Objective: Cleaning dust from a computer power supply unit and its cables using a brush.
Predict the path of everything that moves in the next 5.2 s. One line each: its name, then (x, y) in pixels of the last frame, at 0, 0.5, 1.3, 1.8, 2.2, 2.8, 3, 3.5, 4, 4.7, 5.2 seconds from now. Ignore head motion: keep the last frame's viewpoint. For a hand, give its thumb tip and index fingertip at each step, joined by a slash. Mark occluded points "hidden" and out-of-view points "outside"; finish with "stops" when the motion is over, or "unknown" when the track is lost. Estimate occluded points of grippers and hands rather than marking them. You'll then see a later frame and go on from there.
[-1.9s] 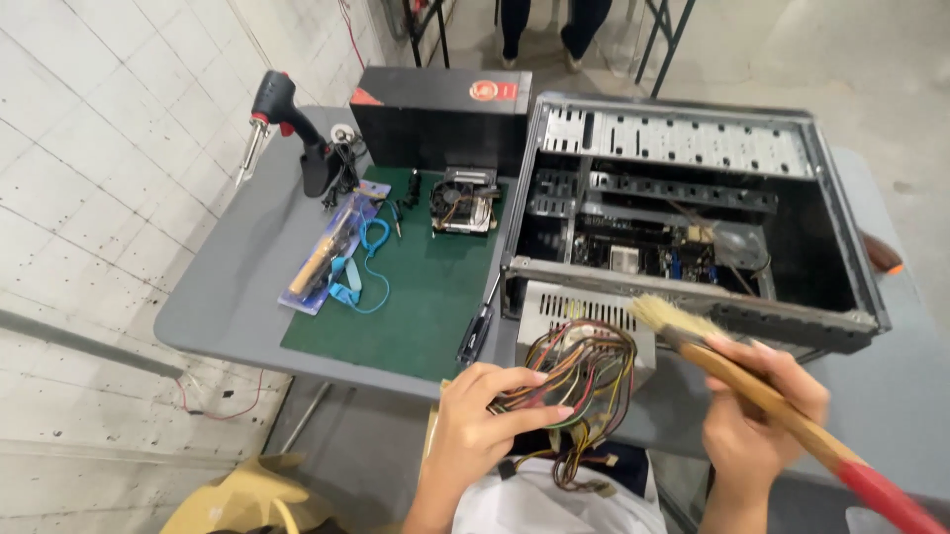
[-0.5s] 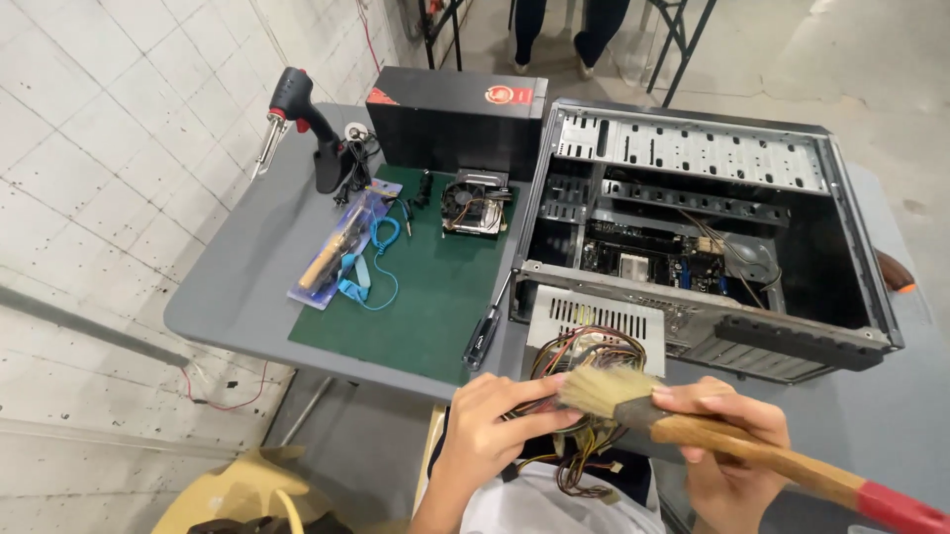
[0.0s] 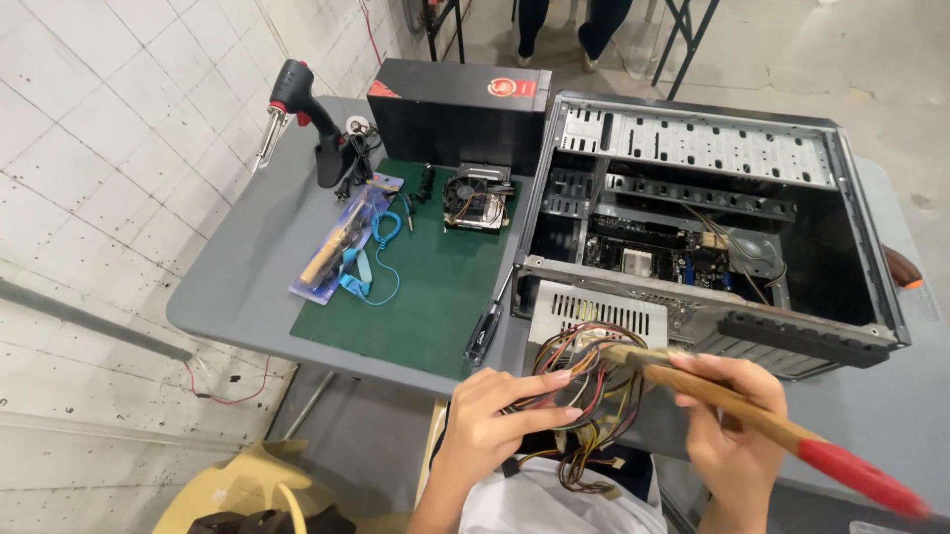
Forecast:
wooden paintbrush with red-tipped handle: (730, 403) (710, 424) (757, 417) (692, 475) (750, 426) (715, 455) (743, 409) (713, 446) (713, 430) (692, 441) (748, 418)
multicolored power supply cable bundle: (585, 386) (582, 384) (586, 381) (577, 367) (585, 385) (572, 375) (586, 383) (584, 384) (584, 381) (574, 385) (585, 386)
left hand: (535, 393)/(574, 412) (519, 387)/(562, 402) (552, 399)/(573, 405) (539, 396)/(567, 411) (543, 395)/(567, 410) (542, 395)/(563, 406) (526, 385)/(553, 401) stops
right hand: (675, 390)/(704, 367) (676, 405)/(689, 394) (730, 417)/(756, 398) (674, 465)/(669, 433) (729, 429)/(752, 415) (694, 445)/(699, 424) (700, 398)/(716, 382) (680, 434)/(693, 414) (692, 425)/(709, 411) (669, 432)/(668, 410) (719, 409)/(740, 395)

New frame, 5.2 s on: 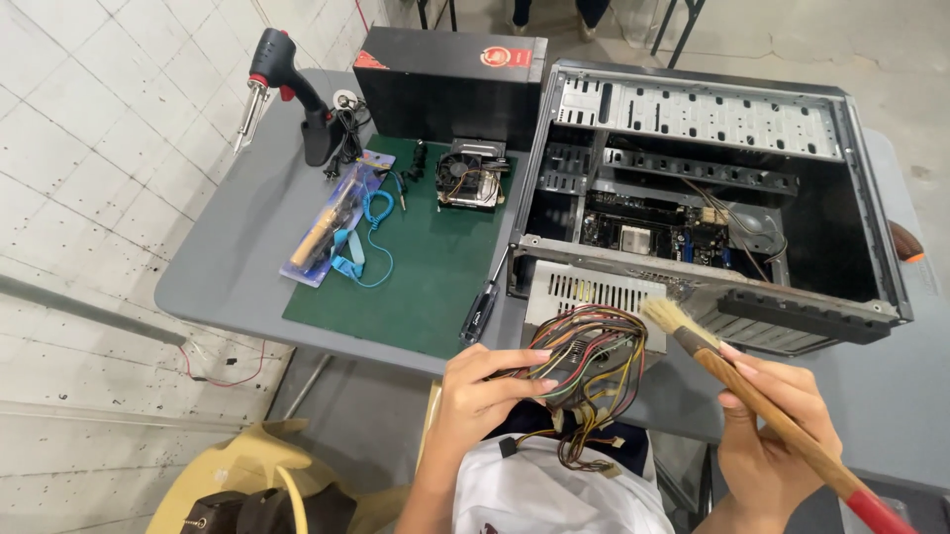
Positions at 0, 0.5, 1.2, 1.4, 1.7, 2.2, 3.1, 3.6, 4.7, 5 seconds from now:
wooden paintbrush with red-tipped handle: (754, 398) (711, 427) (753, 396) (709, 402) (761, 410) (773, 398) (705, 391) (706, 389) (716, 388) (825, 425)
left hand: (517, 369)/(550, 385) (520, 370)/(551, 385) (518, 367)/(546, 383) (519, 366)/(545, 383) (519, 367)/(547, 383) (539, 400)/(543, 384) (587, 442)/(571, 391) (572, 442)/(561, 448) (528, 469)/(529, 473) (516, 389)/(547, 399)
right hand: (724, 389)/(745, 374) (691, 428)/(694, 396) (718, 381)/(739, 370) (667, 392)/(667, 378) (726, 396)/(750, 385) (736, 391)/(761, 377) (669, 372)/(679, 358) (670, 363)/(679, 356) (679, 361)/(687, 358) (796, 420)/(819, 411)

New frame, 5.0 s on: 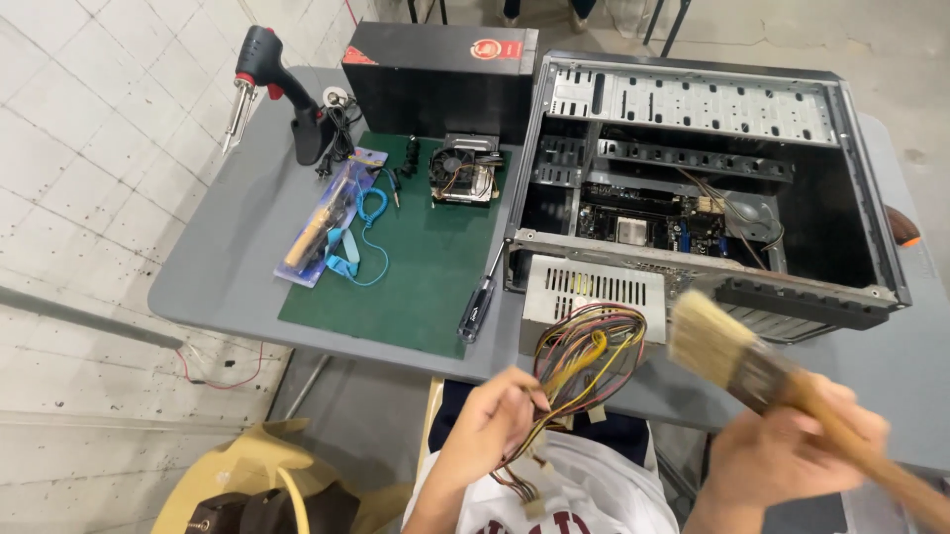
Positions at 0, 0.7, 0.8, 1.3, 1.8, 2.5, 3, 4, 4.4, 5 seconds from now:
wooden paintbrush with red-tipped handle: (824, 417) (795, 416) (791, 462) (722, 512) (721, 492) (728, 393) (810, 412) (747, 422) (708, 397) (727, 407)
multicolored power supply cable bundle: (576, 371) (572, 366) (573, 366) (573, 361) (577, 350) (581, 365) (571, 367) (562, 380) (566, 364) (569, 358)
left hand: (512, 389)/(544, 398) (508, 380)/(548, 373) (508, 372)/(543, 366) (481, 361)/(531, 355) (521, 397)/(568, 368) (543, 389)/(552, 408) (512, 338)/(525, 368) (516, 373)/(520, 386) (548, 413)/(549, 410) (586, 427)/(576, 379)
right hand: (794, 413)/(817, 402) (794, 438)/(759, 404) (778, 483)/(748, 447) (723, 526)/(716, 489) (703, 493)/(727, 464) (702, 395)/(723, 377) (758, 377)/(787, 373) (711, 402)/(747, 387) (662, 371)/(691, 357) (680, 372)/(711, 365)

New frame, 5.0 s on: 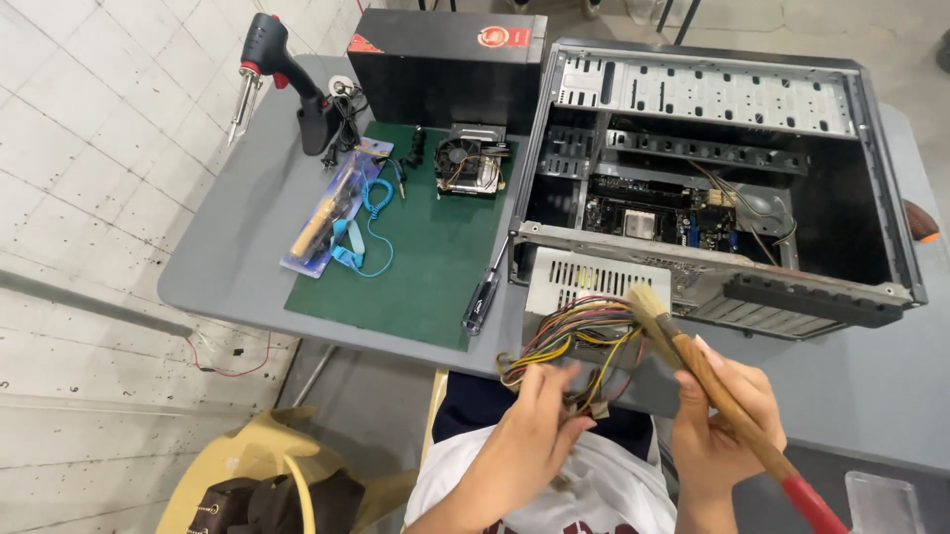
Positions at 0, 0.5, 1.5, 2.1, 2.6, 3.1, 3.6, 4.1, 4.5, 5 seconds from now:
wooden paintbrush with red-tipped handle: (727, 405) (726, 393) (749, 445) (758, 394) (766, 399) (730, 401) (745, 403) (710, 434) (760, 426) (759, 471)
multicolored power supply cable bundle: (570, 353) (578, 351) (554, 372) (544, 361) (553, 360) (551, 360) (566, 347) (560, 358) (563, 358) (568, 358)
left hand: (585, 422)/(576, 374) (569, 434)/(563, 425) (511, 397)/(509, 392) (474, 338)/(473, 334) (441, 340)/(470, 316) (454, 328)/(456, 319) (566, 367)/(542, 310) (564, 369)/(567, 311) (554, 374)/(556, 321) (563, 382)/(567, 324)
right hand: (681, 370)/(713, 363) (684, 359)/(710, 353) (720, 438)/(748, 422) (705, 376)/(725, 363) (726, 394)/(752, 375) (697, 388)/(712, 372) (714, 392)/(738, 375) (672, 429)/(705, 415) (716, 409)/(765, 403) (729, 441)/(755, 438)

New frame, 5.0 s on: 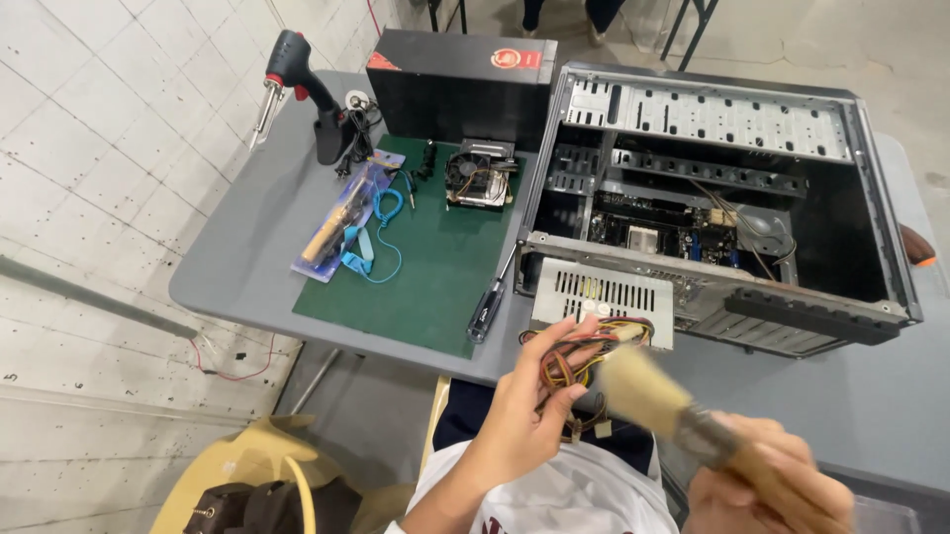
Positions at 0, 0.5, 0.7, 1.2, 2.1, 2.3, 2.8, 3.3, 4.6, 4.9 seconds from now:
wooden paintbrush with red-tipped handle: (760, 475) (698, 474) (771, 428) (769, 436) (624, 439) (642, 437) (698, 440) (693, 418) (692, 481) (718, 468)
multicolored power supply cable bundle: (576, 362) (583, 346) (576, 368) (566, 374) (571, 383) (568, 387) (568, 386) (574, 374) (603, 355) (578, 363)
left hand: (571, 386)/(576, 328) (566, 403)/(590, 337) (560, 383)/(565, 345) (526, 386)/(495, 393) (529, 460)/(535, 423) (510, 454)/(521, 409) (490, 382)/(485, 384) (558, 434)/(561, 393) (554, 343)/(544, 335) (536, 348)/(533, 339)
right hand: (731, 446)/(757, 443) (687, 472)/(704, 448) (742, 414)/(769, 406) (746, 436)/(747, 412) (595, 460)/(579, 435) (610, 457)/(595, 434) (661, 457)/(642, 430) (663, 428)/(653, 398) (669, 468)/(699, 450) (683, 443)/(705, 425)

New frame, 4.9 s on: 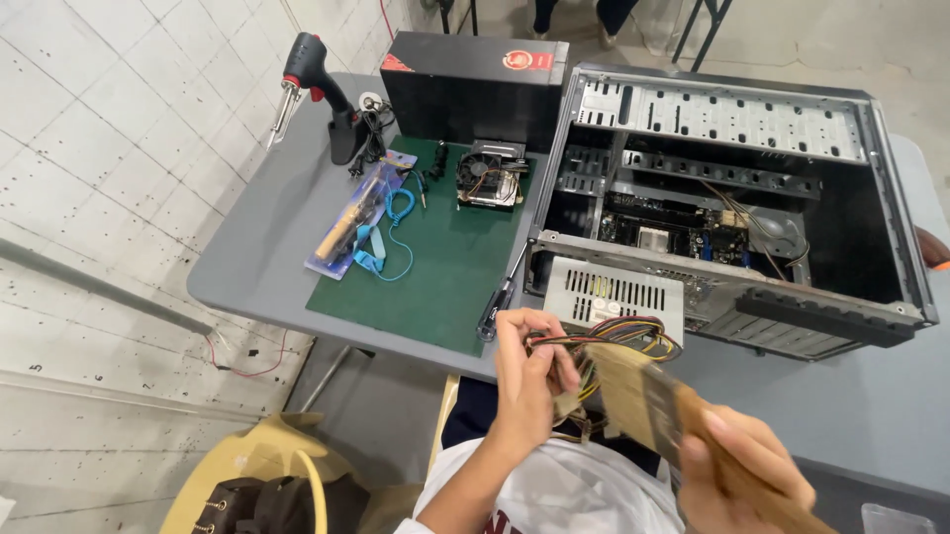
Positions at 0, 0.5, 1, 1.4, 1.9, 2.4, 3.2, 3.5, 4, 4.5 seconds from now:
wooden paintbrush with red-tipped handle: (724, 457) (743, 460) (778, 439) (742, 435) (731, 456) (782, 458) (811, 433) (814, 429) (787, 426) (786, 403)
multicolored power supply cable bundle: (586, 353) (592, 374) (577, 374) (577, 377) (576, 375) (577, 367) (577, 364) stops
left hand: (545, 338)/(542, 329) (566, 396)/(593, 372) (499, 358)/(514, 378) (529, 398)/(530, 419) (500, 370)/(512, 389) (498, 349)/(514, 375) (497, 341)/(508, 373) (490, 340)/(502, 374) stops
right hand: (690, 433)/(712, 415) (717, 442)/(741, 433) (741, 415)/(761, 403) (712, 412)/(738, 395) (698, 425)/(718, 409) (746, 433)/(765, 429) (763, 406)/(791, 392) (765, 394)/(795, 386) (748, 398)/(785, 388) (752, 365)/(772, 365)

